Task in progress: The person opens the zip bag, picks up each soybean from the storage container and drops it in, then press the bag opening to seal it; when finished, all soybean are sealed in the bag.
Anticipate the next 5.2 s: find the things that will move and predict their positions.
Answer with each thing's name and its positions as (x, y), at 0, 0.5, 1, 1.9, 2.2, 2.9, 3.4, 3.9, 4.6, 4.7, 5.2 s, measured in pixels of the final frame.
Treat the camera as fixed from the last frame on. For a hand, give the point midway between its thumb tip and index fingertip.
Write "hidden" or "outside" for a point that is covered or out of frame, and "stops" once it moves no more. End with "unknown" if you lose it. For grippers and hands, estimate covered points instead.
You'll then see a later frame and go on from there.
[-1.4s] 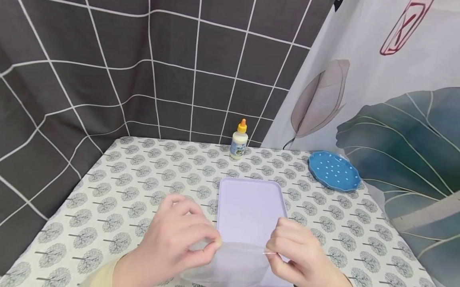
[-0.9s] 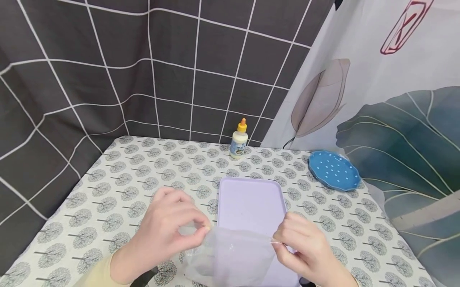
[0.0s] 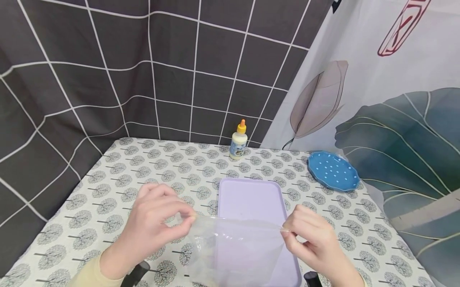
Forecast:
clear plastic zip bag: (236, 250) (238, 251) (242, 246) (249, 234) (247, 225) (243, 230) (241, 224) (229, 229) (210, 228) (210, 230) (184, 238)
left hand: (195, 219) (192, 219) (190, 220) (220, 225) (214, 210) (210, 214) (203, 205) (194, 202) (167, 195) (165, 195) (132, 206)
right hand: (289, 236) (293, 235) (297, 236) (302, 215) (298, 216) (296, 214) (299, 213) (291, 210) (255, 209) (253, 210) (239, 222)

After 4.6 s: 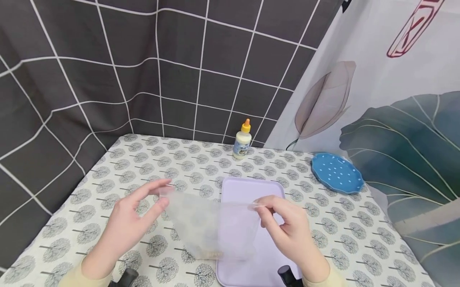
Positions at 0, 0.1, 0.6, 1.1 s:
clear plastic zip bag: (214, 226) (214, 228) (188, 236) (179, 225)
left hand: (171, 192) (170, 192) (137, 202) (152, 174)
right hand: (259, 209) (257, 210) (243, 221) (220, 184)

